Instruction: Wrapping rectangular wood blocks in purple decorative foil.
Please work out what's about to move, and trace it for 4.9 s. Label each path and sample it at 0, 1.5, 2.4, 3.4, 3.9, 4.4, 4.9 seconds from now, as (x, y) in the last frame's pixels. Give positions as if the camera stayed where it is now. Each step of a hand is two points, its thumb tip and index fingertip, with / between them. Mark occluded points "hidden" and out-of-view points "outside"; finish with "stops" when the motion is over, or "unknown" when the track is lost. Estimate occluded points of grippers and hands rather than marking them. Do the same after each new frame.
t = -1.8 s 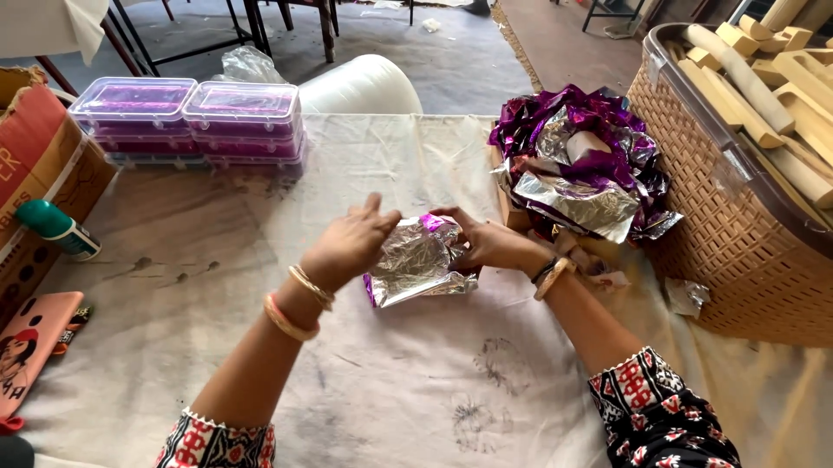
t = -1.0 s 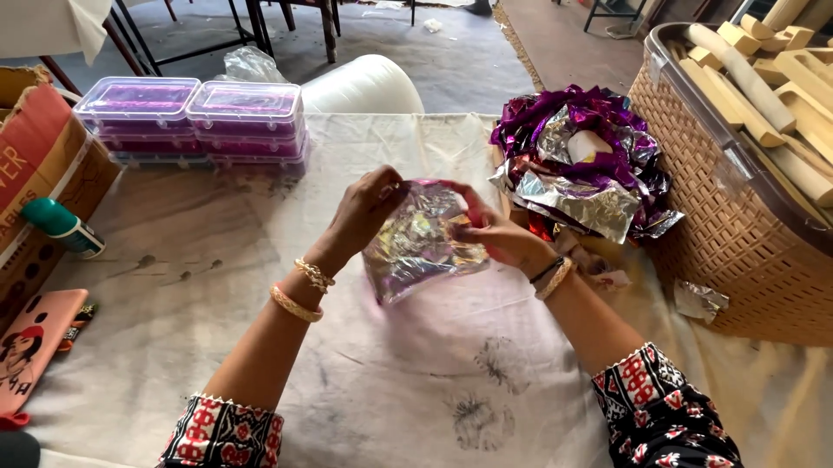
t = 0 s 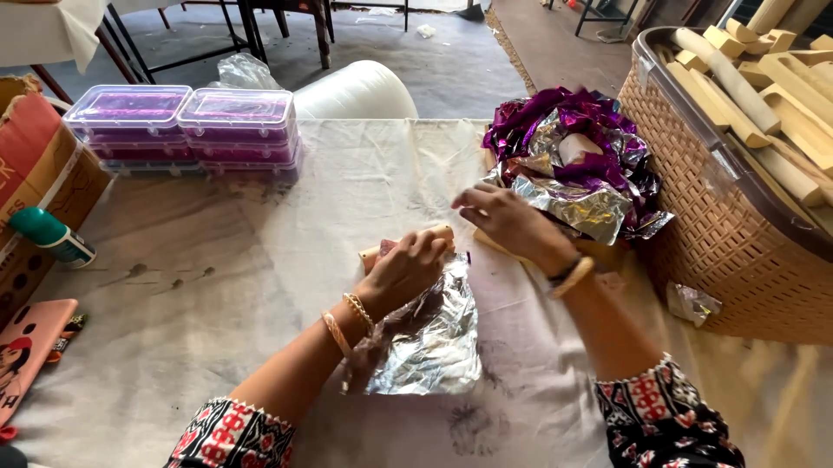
purple and silver foil sheet: (423, 331) (419, 312) (412, 300) (411, 306) stops
pale wood block: (406, 244) (414, 217) (410, 266) (419, 269) (414, 280) stops
left hand: (431, 261)/(434, 246) (446, 271)/(415, 229) (402, 252)/(409, 241) (389, 289)/(397, 259) (386, 290)/(391, 263) (392, 295)/(399, 266) (394, 297)/(398, 266)
right hand: (460, 215)/(456, 211) (439, 243)/(435, 241) (446, 276)/(433, 251) (452, 280)/(442, 258) (439, 267)/(439, 263) (438, 247)/(440, 239) (432, 244)/(433, 236)

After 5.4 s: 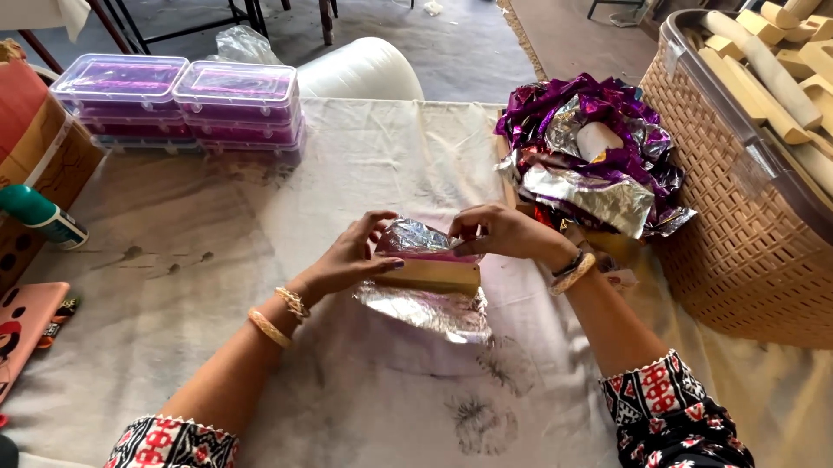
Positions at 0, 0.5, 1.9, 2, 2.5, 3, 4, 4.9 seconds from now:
purple and silver foil sheet: (423, 289) (422, 300) (425, 307) (422, 298) (428, 284) (428, 282) (427, 272) (429, 274)
pale wood block: (427, 274) (424, 273) (428, 273) (429, 265) (429, 252) (429, 250) (422, 249) (419, 257)
left hand: (402, 264)/(398, 217) (392, 272)/(398, 234) (397, 281)/(400, 273) (400, 274)/(403, 263) (387, 265)/(397, 256) (392, 260)/(395, 244) (392, 227)/(384, 220) (386, 219)/(379, 212)
right hand: (454, 255)/(453, 242) (473, 287)/(464, 253) (474, 286)/(468, 273) (472, 275)/(472, 268) (473, 261)/(474, 258) (454, 261)/(458, 257) (444, 259)/(442, 232) (444, 269)/(432, 240)

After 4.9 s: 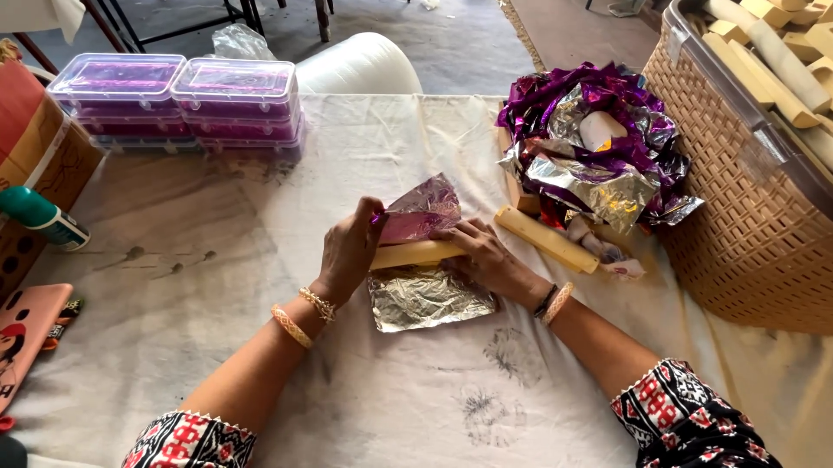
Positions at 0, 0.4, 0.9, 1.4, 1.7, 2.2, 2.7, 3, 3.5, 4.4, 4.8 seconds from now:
purple and silver foil sheet: (428, 269) (429, 249) (430, 270) (430, 237) (431, 271) (430, 272) (431, 272) (428, 256) (427, 239) (427, 268) (431, 271)
left hand: (384, 215)/(377, 208) (390, 222)/(386, 217) (397, 238)/(394, 230) (404, 256)/(399, 242) (398, 247)/(397, 234) (394, 259)/(400, 251) (397, 259)/(400, 251) (394, 258)/(400, 249) (398, 262)/(399, 251) (396, 257)/(398, 248) (396, 255)/(402, 248)
right hand: (443, 264)/(430, 235) (450, 262)/(446, 232) stops

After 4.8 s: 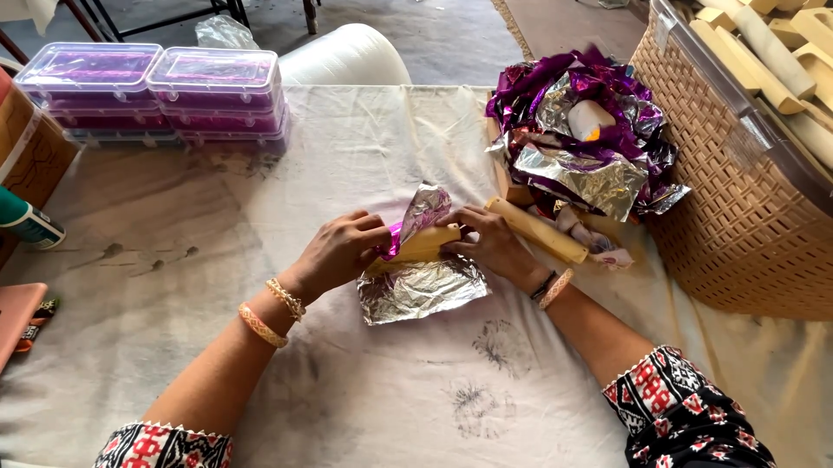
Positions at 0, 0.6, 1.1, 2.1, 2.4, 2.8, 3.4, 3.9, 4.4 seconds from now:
purple and silver foil sheet: (420, 265) (422, 267) (422, 265) (421, 267) (420, 266) (421, 265) (414, 246) (421, 241) (423, 240)
right hand: (440, 252)/(438, 226) (440, 251)/(437, 223) (440, 252)/(437, 222) (441, 250)/(435, 221) (438, 250)/(435, 221) (451, 234)/(457, 194) (448, 232)/(468, 212) (446, 243)/(446, 214) (454, 237)/(446, 214)

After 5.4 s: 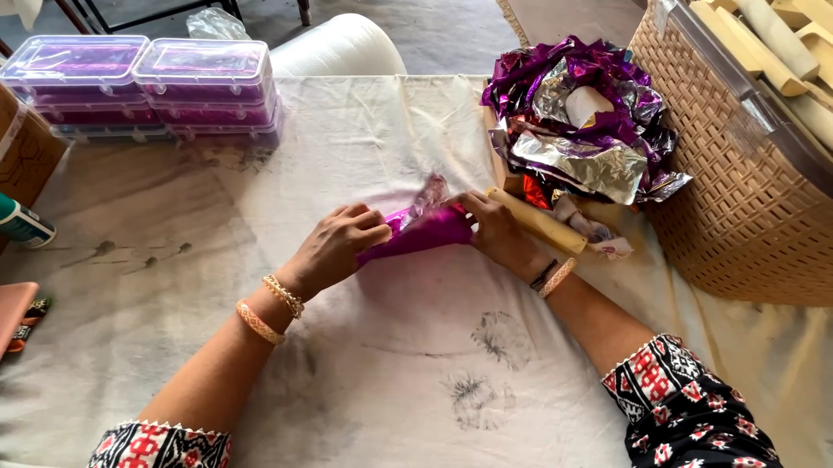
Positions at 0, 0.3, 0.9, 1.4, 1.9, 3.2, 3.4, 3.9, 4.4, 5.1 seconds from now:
purple and silver foil sheet: (419, 227) (416, 228) (415, 227) (415, 226) (418, 227) (414, 262) stops
left hand: (383, 244)/(387, 235) (383, 243)/(391, 230) (384, 243)/(388, 233) (383, 241)/(389, 231) (383, 251)/(380, 242) (364, 258)/(366, 257) (360, 261)/(362, 257) (383, 246)/(384, 219) stops
right hand: (452, 228)/(447, 206) (450, 228)/(447, 206) (457, 227)/(451, 206) (451, 219)/(449, 202) (446, 221)/(441, 175) (448, 227)/(446, 229) (449, 227)/(446, 230) (454, 232)/(446, 233) (452, 218)/(445, 205) (439, 237)/(438, 212)

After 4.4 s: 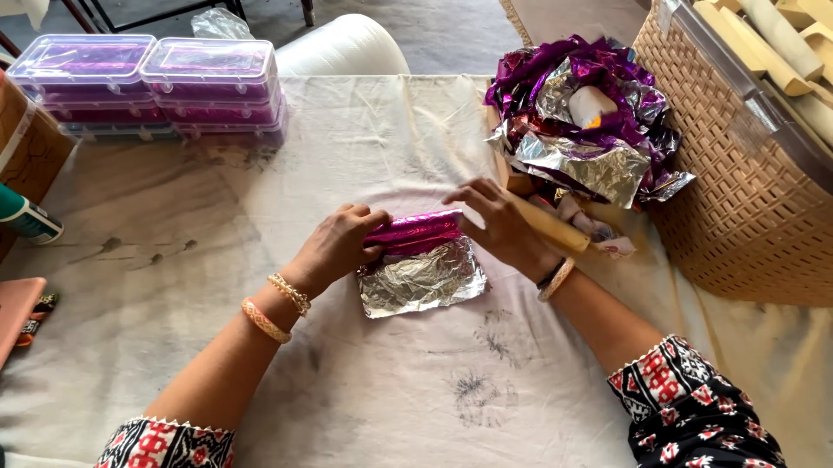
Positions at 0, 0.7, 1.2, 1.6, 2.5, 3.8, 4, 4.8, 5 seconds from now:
left hand: (381, 250)/(386, 223) (383, 247)/(385, 217) (383, 237)/(382, 216) (388, 244)/(381, 217) (394, 238)/(396, 218) (397, 236)/(393, 224) (397, 222)/(390, 218) (391, 219)/(401, 209) (389, 219)/(401, 210)
right hand: (454, 218)/(448, 204) (442, 236)/(441, 211) (445, 238)/(442, 212) (455, 242)/(434, 229) (439, 236)/(445, 218) (434, 245)/(441, 207) (440, 235)/(451, 224) (429, 251)/(414, 223) (439, 234)/(413, 217)

